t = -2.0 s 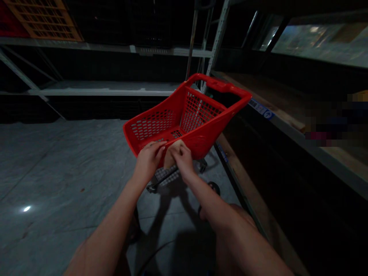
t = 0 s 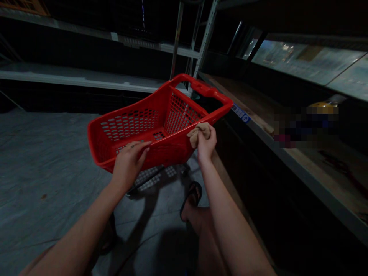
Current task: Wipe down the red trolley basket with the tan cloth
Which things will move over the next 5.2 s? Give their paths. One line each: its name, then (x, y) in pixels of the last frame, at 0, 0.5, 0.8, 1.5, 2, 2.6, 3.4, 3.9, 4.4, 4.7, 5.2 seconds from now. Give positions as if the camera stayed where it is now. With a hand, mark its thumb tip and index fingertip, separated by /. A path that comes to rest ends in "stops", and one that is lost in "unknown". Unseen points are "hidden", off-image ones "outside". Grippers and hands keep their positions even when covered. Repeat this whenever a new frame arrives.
tan cloth: (198, 133) (176, 152) (171, 143) (158, 156) (133, 177) (125, 188) (169, 155) (190, 139) (192, 152) (181, 140) (166, 148)
left hand: (148, 149)/(151, 144) (145, 151)/(151, 144) (143, 153)/(151, 143) (127, 150)/(132, 143) (116, 158)/(120, 154) (130, 161)/(133, 158) (147, 152)/(147, 147) (143, 152)/(143, 150) (147, 154)/(150, 146) (132, 158)/(133, 158) (131, 167)/(128, 168)
right hand: (202, 132)/(206, 126) (176, 152)/(180, 146) (170, 145)/(173, 139) (157, 154)/(160, 149) (130, 178)/(131, 174) (122, 187)/(122, 184) unknown

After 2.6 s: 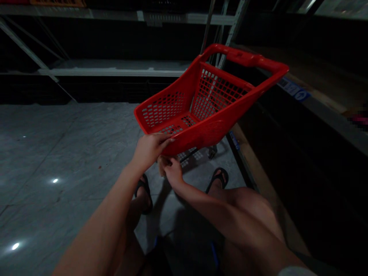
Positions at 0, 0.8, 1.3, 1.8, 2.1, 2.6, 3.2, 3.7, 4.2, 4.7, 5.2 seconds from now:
red shopping trolley: (198, 110) (199, 108) (197, 107) (198, 108) (195, 106) (192, 107) (200, 111) (211, 116) (218, 136) (213, 137) (211, 145)
tan cloth: (164, 164) (203, 137) (226, 121) (226, 136) (215, 122) (202, 129) (206, 147) (225, 174) (226, 192) (227, 216) (247, 209)
left hand: (171, 140)/(172, 138) (185, 132)/(184, 128) (181, 132)/(179, 131) (186, 134)/(186, 127) (173, 137)/(171, 138) (171, 145)/(167, 147) (173, 159)/(171, 152) (199, 170)/(190, 167) (202, 199)/(203, 185) (201, 202)/(190, 197) (212, 212)/(198, 209)

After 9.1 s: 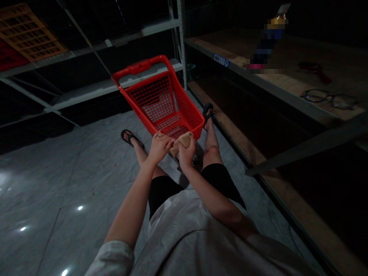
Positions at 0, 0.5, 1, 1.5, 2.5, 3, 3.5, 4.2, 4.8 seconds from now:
red shopping trolley: (161, 106) (162, 107) (163, 110) (156, 115) (149, 118) (153, 115) stops
tan cloth: (182, 143) (189, 145) (193, 150) (195, 149) (199, 145) (194, 128) (192, 126) (189, 124) (188, 131)
left hand: (172, 140)/(174, 144) (185, 138)/(184, 141) (181, 132)/(179, 131) (187, 130)/(183, 130) (195, 129)/(191, 128) (168, 127)/(166, 126) (175, 125)/(171, 125) (177, 126)/(173, 127) (178, 126)/(174, 127)
right hand: (180, 143)/(185, 135) (188, 146)/(189, 143) (194, 147)/(197, 144) unknown

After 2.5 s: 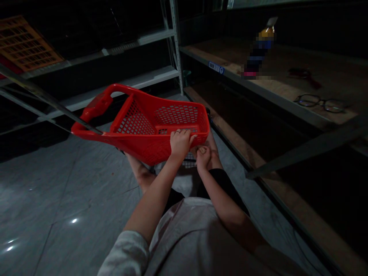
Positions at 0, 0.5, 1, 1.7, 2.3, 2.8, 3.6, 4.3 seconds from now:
red shopping trolley: (148, 126) (152, 123) (152, 123) (153, 126) (153, 124) (155, 126) (157, 127) (155, 129)
tan cloth: (199, 151) (193, 134) (191, 133) (188, 131) (188, 138) (182, 141) (176, 138) (175, 142)
left hand: (194, 136)/(190, 134) (167, 134)/(165, 133) (174, 132)/(170, 132) (177, 133)/(173, 134) (177, 133)/(173, 134) (147, 134)/(145, 134) (149, 132)/(147, 136) (147, 135)/(146, 139)
right hand: (199, 151)/(202, 148) (192, 138)/(195, 135) unknown

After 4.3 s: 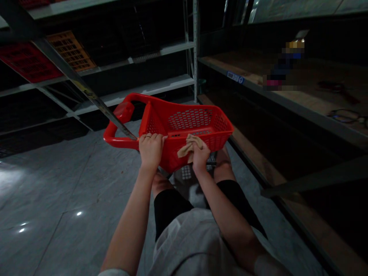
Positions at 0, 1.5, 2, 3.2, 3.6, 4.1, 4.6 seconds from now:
red shopping trolley: (173, 132) (172, 127) (168, 125) (170, 126) (171, 123) (170, 124) (169, 126)
tan cloth: (190, 146) (173, 143) (168, 138) (129, 99) (145, 132) (128, 87) (179, 139)
left hand: (166, 137)/(163, 141) (162, 140)/(166, 133) (147, 136)/(145, 138) (152, 137)/(150, 138) (151, 140)/(150, 142) (154, 137)/(153, 138) (155, 137)/(153, 136)
right hand: (194, 142)/(194, 139) (169, 147)/(166, 142) (162, 147)/(156, 142) (117, 76)/(119, 82) (131, 118)/(134, 115) (112, 63)/(115, 47) (178, 146)/(171, 138)

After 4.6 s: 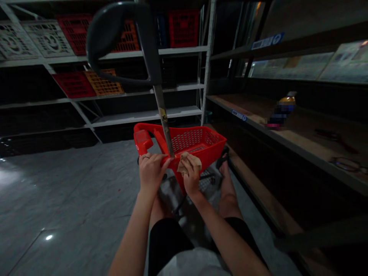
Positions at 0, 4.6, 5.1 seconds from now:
tan cloth: (189, 163) hidden (208, 138)
left hand: (169, 157)/(167, 156) (183, 157)/(186, 155) (188, 156)/(192, 153)

